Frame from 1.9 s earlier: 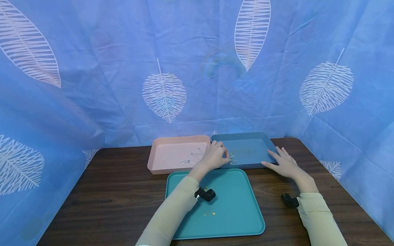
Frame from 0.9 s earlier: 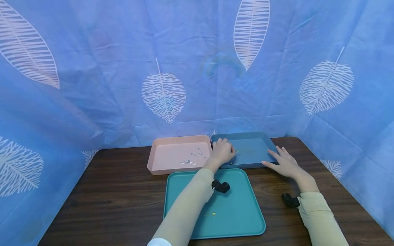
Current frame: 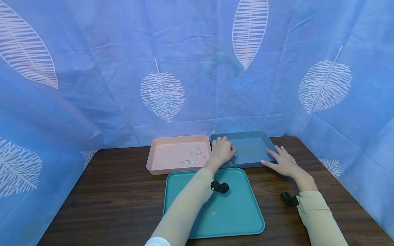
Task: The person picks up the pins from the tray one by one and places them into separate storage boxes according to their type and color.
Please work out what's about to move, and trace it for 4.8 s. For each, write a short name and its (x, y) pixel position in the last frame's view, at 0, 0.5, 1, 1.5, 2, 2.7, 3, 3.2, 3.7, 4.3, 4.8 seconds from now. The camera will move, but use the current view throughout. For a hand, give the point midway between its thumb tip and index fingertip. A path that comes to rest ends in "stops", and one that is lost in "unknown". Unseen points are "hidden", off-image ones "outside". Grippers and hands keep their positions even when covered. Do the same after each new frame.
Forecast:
gold safety pin: hidden hidden (205, 189) (205, 189) (205, 189) (205, 189) (205, 190) (205, 192) (206, 192) (208, 190) (212, 181)
left hand: (238, 152) (236, 152) (229, 156) (220, 163) (215, 174) (210, 191) (210, 193) (209, 193) (208, 194) (208, 191) (214, 182)

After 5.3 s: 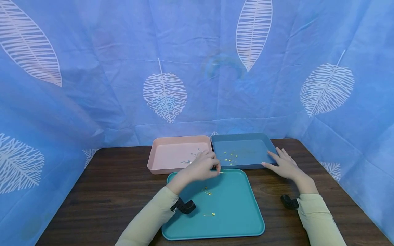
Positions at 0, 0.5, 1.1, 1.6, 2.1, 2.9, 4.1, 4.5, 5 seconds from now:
gold safety pin: (221, 172) (228, 161) (229, 149) (227, 147) (225, 149) stops
left hand: (223, 173) (230, 162) (233, 149) (231, 144) (229, 144) (230, 143) (221, 157) (216, 166) (210, 178)

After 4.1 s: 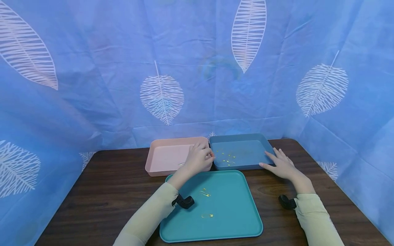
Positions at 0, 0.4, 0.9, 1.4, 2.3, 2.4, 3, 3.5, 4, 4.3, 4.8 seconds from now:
gold safety pin: (205, 194) (205, 194) (205, 194) (205, 194) (205, 194) (205, 194) (207, 192) (215, 182) (223, 172) (226, 166) (230, 157)
left hand: (218, 158) (213, 167) (208, 179) (206, 191) (204, 193) (204, 193) (206, 191) (214, 182) (221, 173) (226, 167) (229, 158)

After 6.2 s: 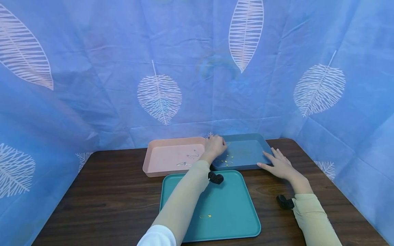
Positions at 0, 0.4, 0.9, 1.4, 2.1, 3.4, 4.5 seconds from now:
left hand: (229, 147) (228, 146) (227, 147) (228, 146) (217, 150) (208, 186) (206, 192)

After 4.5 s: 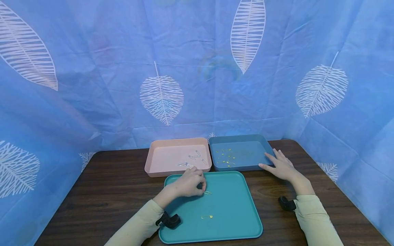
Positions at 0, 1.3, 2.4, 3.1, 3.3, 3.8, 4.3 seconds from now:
gold safety pin: (207, 193) (217, 176) (232, 159) (237, 154) (238, 152) (236, 155) (234, 157)
left hand: (207, 192) (218, 176) (233, 160) (238, 155) (239, 153) (240, 151) (241, 151)

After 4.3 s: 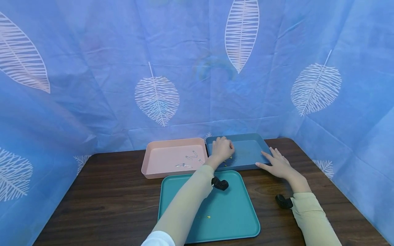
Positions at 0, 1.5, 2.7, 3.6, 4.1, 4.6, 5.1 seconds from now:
gold safety pin: (204, 217) (204, 217) (204, 217) (204, 217) (204, 220) (205, 220) (213, 207)
left hand: (238, 150) (224, 164) (211, 198) (205, 218) (203, 220) (203, 220) (211, 206)

